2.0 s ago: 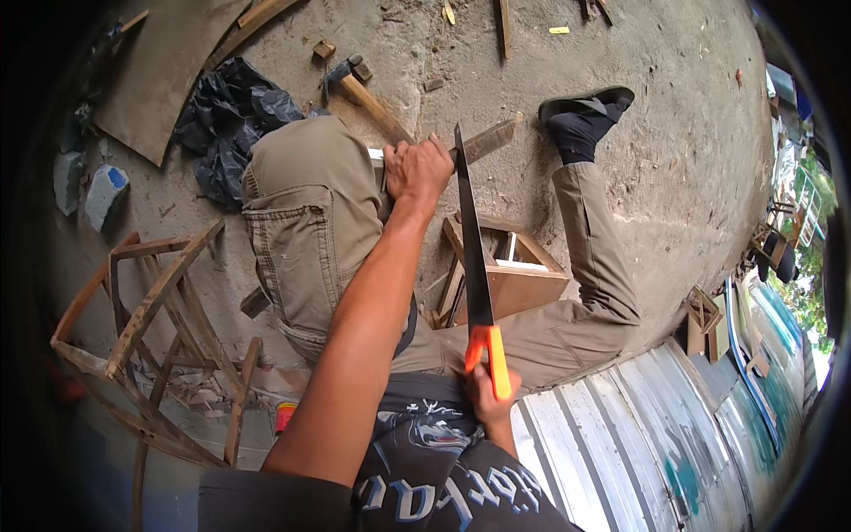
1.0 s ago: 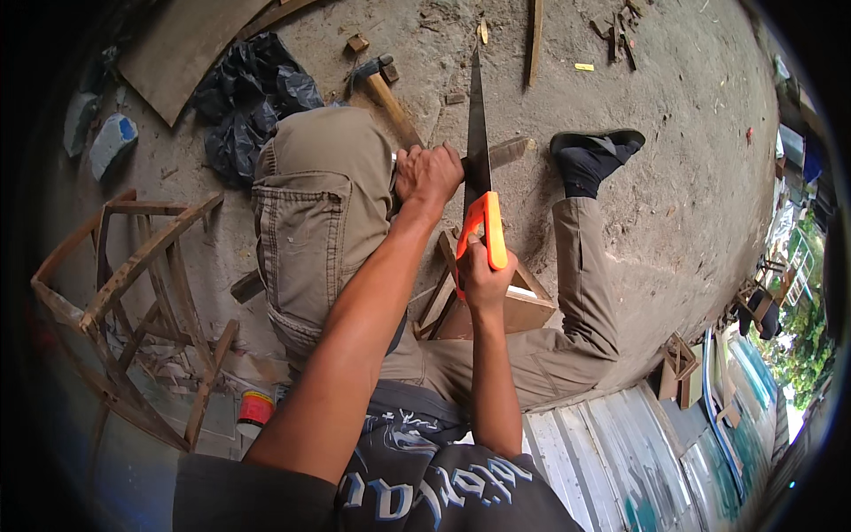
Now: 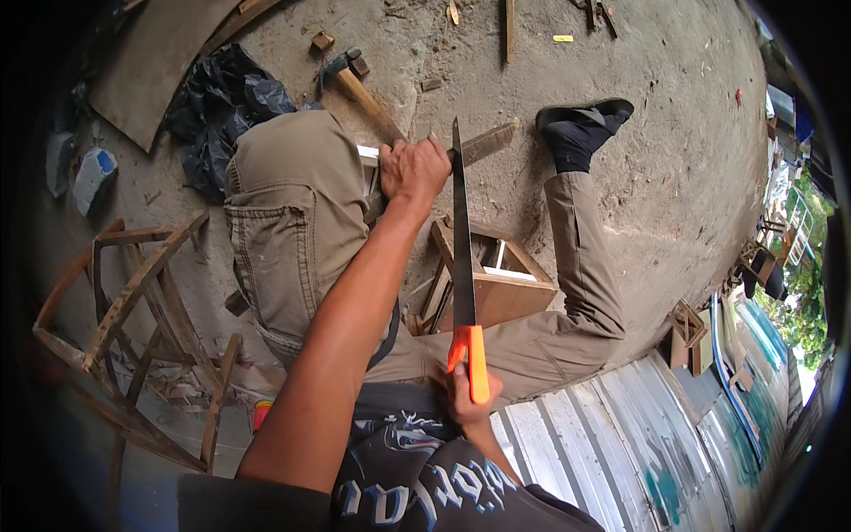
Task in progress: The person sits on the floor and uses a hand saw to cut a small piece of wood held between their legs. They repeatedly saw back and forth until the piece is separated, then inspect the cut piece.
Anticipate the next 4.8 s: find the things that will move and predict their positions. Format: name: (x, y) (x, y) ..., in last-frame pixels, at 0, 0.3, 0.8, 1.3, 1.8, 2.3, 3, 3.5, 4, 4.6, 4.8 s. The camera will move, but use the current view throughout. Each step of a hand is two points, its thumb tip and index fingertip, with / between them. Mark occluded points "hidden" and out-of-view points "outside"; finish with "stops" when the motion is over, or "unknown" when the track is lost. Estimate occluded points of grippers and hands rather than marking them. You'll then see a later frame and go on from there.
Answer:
hand saw with orange handle: (464, 273) (463, 149) (467, 190) (507, 316) (470, 315) (461, 323) (473, 227) (475, 196) (461, 188) (613, 215) (611, 211)
dark wooden strip: (451, 158) (448, 152) (446, 147) (433, 144) (433, 146) (429, 145) (455, 162) (464, 165) (453, 154) (436, 158) (456, 165)
left hand: (435, 138)/(426, 159) (430, 134)/(420, 155) (426, 127)/(413, 147) (422, 124)/(401, 142) (425, 124)/(404, 145) (418, 128)/(400, 150) (439, 142)/(427, 165) (443, 146)/(432, 168) (432, 138)/(427, 161) (461, 145)/(436, 142) (496, 144)/(474, 160)
right hand: (461, 364)/(455, 371) (453, 213)/(455, 232) (450, 259)/(455, 264) (474, 412)/(480, 410) (450, 400)/(457, 390) (446, 408)/(452, 396) (466, 307)/(462, 313) (465, 264)/(462, 281) (433, 266)/(435, 267) (558, 269)/(544, 272) (556, 249)/(546, 244)

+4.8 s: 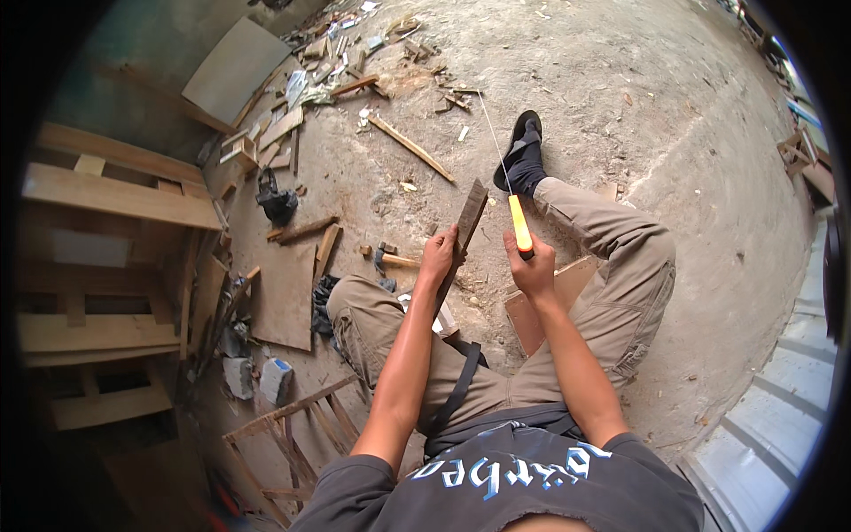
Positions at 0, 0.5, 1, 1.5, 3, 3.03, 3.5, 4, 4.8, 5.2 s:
hand saw with orange handle: (508, 184) (528, 197) (524, 197) (516, 201) (477, 287) (477, 288) (479, 288) (473, 287) (463, 293) (460, 295)
dark wooden strip: (453, 255) (481, 264) (463, 253) (457, 251) (466, 253) (465, 253) (464, 256) (460, 255) stops
left hand: (455, 227)/(464, 244) (481, 267)/(481, 246) (472, 250)/(464, 230) (460, 244)/(457, 228) (463, 265)/(462, 260) (461, 266)/(460, 260) (458, 268)/(458, 264) (458, 270)/(458, 268) (451, 266)/(450, 264) (455, 268)/(450, 263)
right hand: (506, 236)/(511, 240) (514, 227)/(518, 226) (512, 230)/(515, 229) (512, 234)/(511, 234) (501, 344)/(511, 350) (502, 343)/(512, 349) (502, 347)/(514, 353) (495, 342)/(505, 349) (481, 353)/(493, 356) (478, 352)/(491, 355)

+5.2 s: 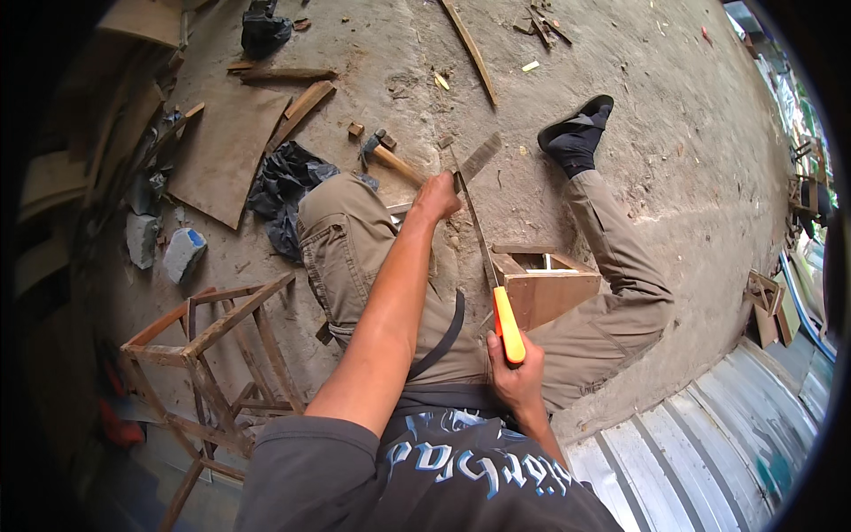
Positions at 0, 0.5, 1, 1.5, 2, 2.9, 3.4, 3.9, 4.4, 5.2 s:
hand saw with orange handle: (487, 259) (490, 270) (491, 270) (494, 255) (498, 249) (499, 257) (508, 258) (510, 269) (489, 202) (495, 210)
dark wooden strip: (457, 181) (458, 180) (457, 180) (464, 179) (454, 179) (463, 180) (477, 187) (481, 191) (459, 164) (468, 174)
left hand: (452, 196)/(446, 187) (455, 195)/(448, 187) (453, 193)/(447, 187) (457, 194)/(452, 188) (451, 174)/(447, 172) (443, 167)/(446, 188) (461, 173)/(462, 192) (463, 176)/(462, 196) (442, 150)/(439, 171) (448, 159)/(448, 180)
right hand: (488, 337)/(497, 341) (484, 344)/(491, 343) (488, 343)/(497, 345) (502, 333)/(509, 340) (515, 314)/(517, 316) (512, 339)/(515, 339) (521, 337)/(520, 349) (517, 336)/(518, 349) (493, 252)/(496, 253) (501, 263)/(508, 277)

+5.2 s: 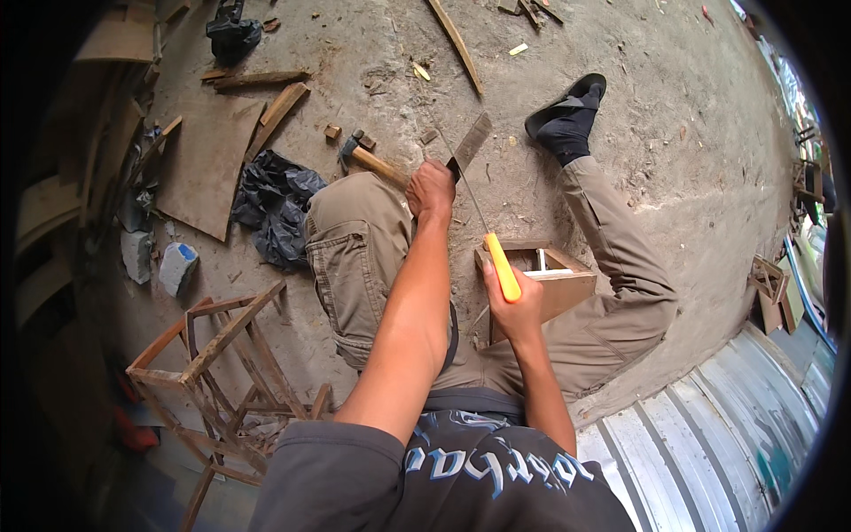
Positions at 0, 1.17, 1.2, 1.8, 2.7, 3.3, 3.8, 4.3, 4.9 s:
hand saw with orange handle: (479, 213) (504, 262) (499, 251) (473, 177) (487, 213) (495, 250) (481, 265) (476, 214) (497, 270)
right hand: (487, 270)/(496, 283) (525, 322)/(526, 327) (524, 321)/(526, 326) (497, 218)/(504, 234) (491, 249)/(494, 262) (495, 302)/(498, 311) (475, 333)/(488, 346) (485, 288)/(494, 302) (510, 361)/(520, 372)

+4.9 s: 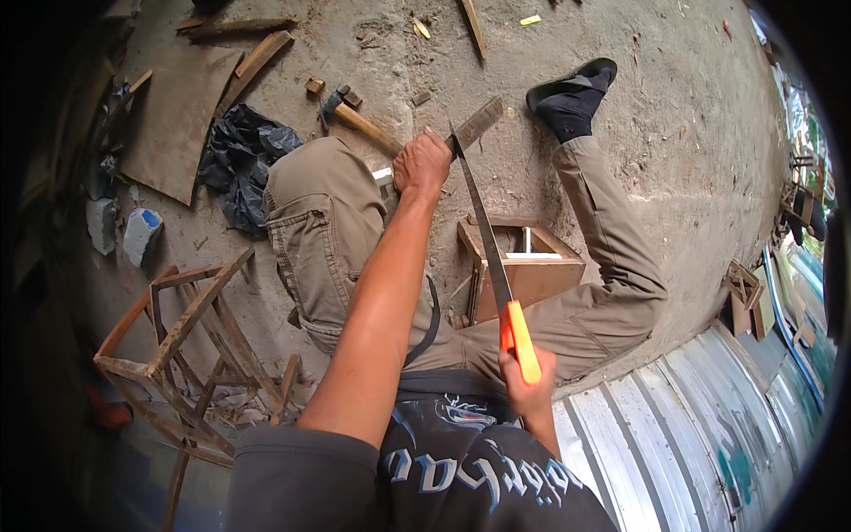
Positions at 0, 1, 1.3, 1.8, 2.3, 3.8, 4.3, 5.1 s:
hand saw with orange handle: (492, 255) (495, 258) (467, 172) (483, 196) (474, 196) (469, 143) (476, 193) (469, 181)
dark wooden strip: (451, 148) (455, 151) (456, 150) (470, 150) (455, 150) (462, 151) (459, 154) (454, 152)
left hand: (430, 130)/(429, 155) (434, 132)/(435, 156) (435, 134)/(436, 157) (451, 135)/(449, 158) (433, 132)/(433, 156) (443, 133)/(439, 155) (441, 137)/(438, 161) (439, 129)/(433, 151)
right hand: (499, 354)/(507, 365) (503, 364)/(506, 370) (476, 247)/(486, 262) (485, 283)/(488, 296) (478, 281)/(486, 292) (477, 214)/(485, 230) (477, 276)/(484, 288) (465, 248)/(472, 260)

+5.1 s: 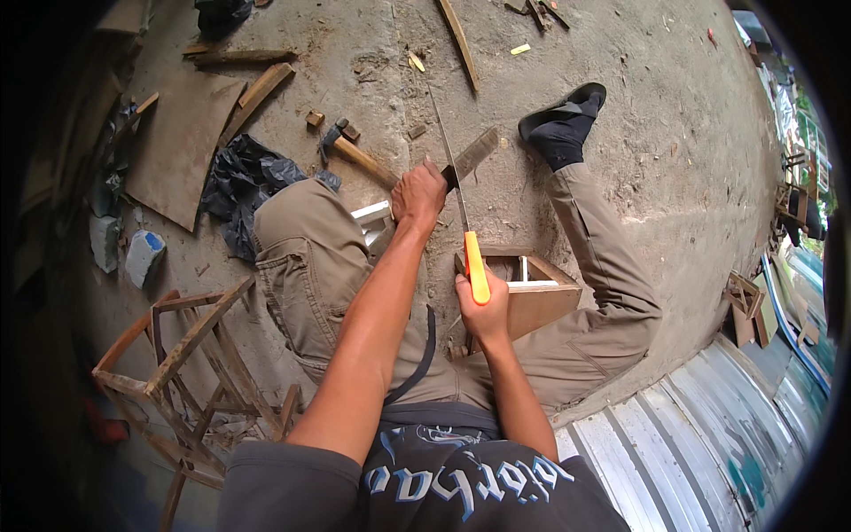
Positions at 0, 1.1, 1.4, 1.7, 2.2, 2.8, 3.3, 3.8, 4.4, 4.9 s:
hand saw with orange handle: (461, 206) (459, 174) (494, 298) (476, 217) (476, 225) (502, 288) (484, 237) (501, 236) (531, 252) (545, 233)
dark wooden strip: (447, 178) (457, 184) (457, 189) (464, 186) (463, 189) (480, 202) (460, 186) (461, 149) (470, 174) (477, 154)
left hand: (431, 156)/(426, 178) (436, 167)/(439, 189) (437, 170)/(440, 192) (443, 173)/(446, 195) (445, 173)/(447, 194) (460, 184)/(462, 202) (442, 167)/(441, 186) (460, 137)/(463, 157) (487, 142)/(467, 157) (480, 165)/(475, 142)
right hand: (459, 272)/(466, 284) (475, 227)/(479, 245) (505, 375)/(502, 380) (490, 289)/(490, 303) (493, 294)/(497, 316) (514, 373)/(510, 389) (501, 305)/(502, 317) (493, 321)/(499, 319) (503, 333)/(509, 326) (536, 299)/(529, 304)

